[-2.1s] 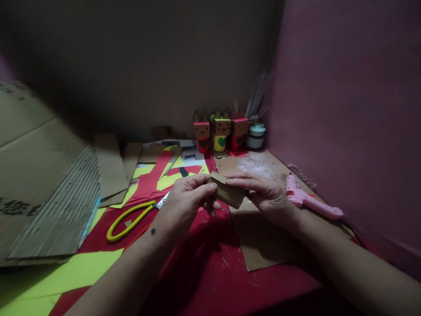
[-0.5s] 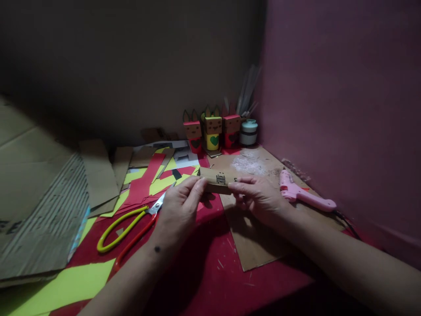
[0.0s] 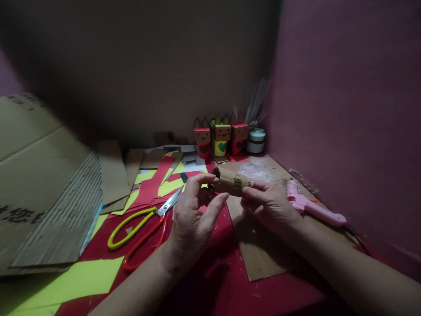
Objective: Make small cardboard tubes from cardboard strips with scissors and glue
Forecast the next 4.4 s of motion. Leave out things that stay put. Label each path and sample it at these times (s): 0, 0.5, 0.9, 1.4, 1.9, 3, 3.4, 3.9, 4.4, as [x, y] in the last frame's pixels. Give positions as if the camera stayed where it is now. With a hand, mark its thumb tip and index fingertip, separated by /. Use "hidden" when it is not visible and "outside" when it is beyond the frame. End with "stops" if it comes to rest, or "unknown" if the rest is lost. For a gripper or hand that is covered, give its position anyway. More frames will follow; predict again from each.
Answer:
small brown cardboard tube: [233, 183] [227, 187] [234, 187] [229, 189] [228, 184] [232, 186] [233, 183] [239, 184] [248, 192]
left hand: [225, 193]/[215, 181] [223, 189]/[227, 189] [231, 196]/[232, 190] [235, 198]/[230, 197] [226, 191]/[225, 188] [233, 196]/[229, 191] [226, 192]/[225, 189] [226, 193]/[222, 198] [229, 192]/[221, 181]
right hand: [241, 190]/[244, 190] [238, 193]/[239, 196] [237, 195]/[233, 187] [234, 196]/[233, 194] [238, 191]/[246, 199] [234, 194]/[232, 189] [240, 191]/[236, 187] [235, 204]/[234, 172] [231, 206]/[236, 189]

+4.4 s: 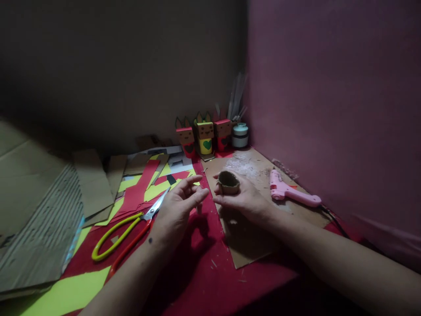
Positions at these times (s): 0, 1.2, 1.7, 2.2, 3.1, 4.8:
small brown cardboard tube: [228, 187] [221, 198] [221, 194] [222, 195] [221, 199] [220, 203]
scissors with yellow and red handles: [141, 221] hidden hidden hidden [179, 228] [180, 225]
right hand: [212, 202]/[217, 185] [219, 215]/[211, 194] [213, 217]/[215, 193] [214, 214]/[220, 198] [212, 220]/[215, 202] [219, 226]/[208, 202]

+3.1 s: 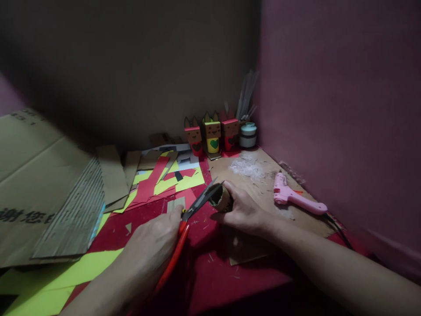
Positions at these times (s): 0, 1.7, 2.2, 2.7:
right hand: [212, 218]/[216, 201] [218, 225]/[209, 201] [219, 228]/[211, 207] [230, 204]/[216, 196]

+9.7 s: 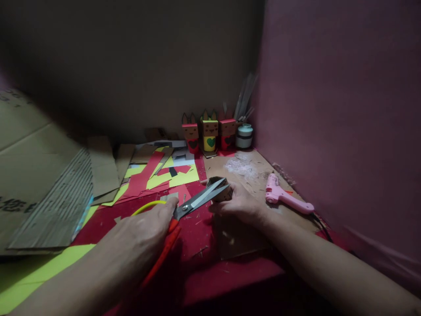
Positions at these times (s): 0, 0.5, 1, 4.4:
right hand: [209, 213]/[206, 191] [209, 208]/[208, 186] [218, 207]/[209, 190] [212, 207]/[209, 186]

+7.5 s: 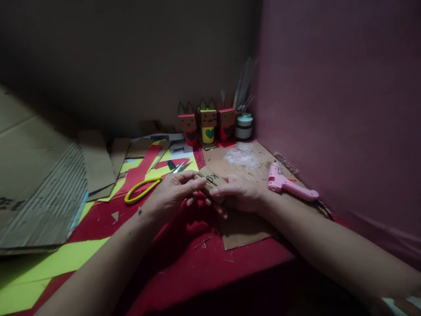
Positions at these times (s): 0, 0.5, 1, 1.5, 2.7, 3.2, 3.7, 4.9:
small brown cardboard tube: [212, 184] [209, 186] [209, 182] [209, 193] [211, 177] [220, 139] [220, 147] [220, 147]
left hand: [209, 181]/[209, 190] [207, 180]/[206, 193] [207, 186]/[204, 193] [206, 183]/[201, 193] [218, 190]/[215, 174] [228, 145]/[222, 135] [212, 160]/[208, 153] [99, 174]/[87, 168]
right hand: [210, 195]/[204, 194] [210, 186]/[203, 197] [203, 196]/[202, 193] [209, 180]/[199, 208] [201, 197]/[203, 177] [213, 180]/[212, 177] [213, 182]/[212, 183] [209, 182]/[220, 188]

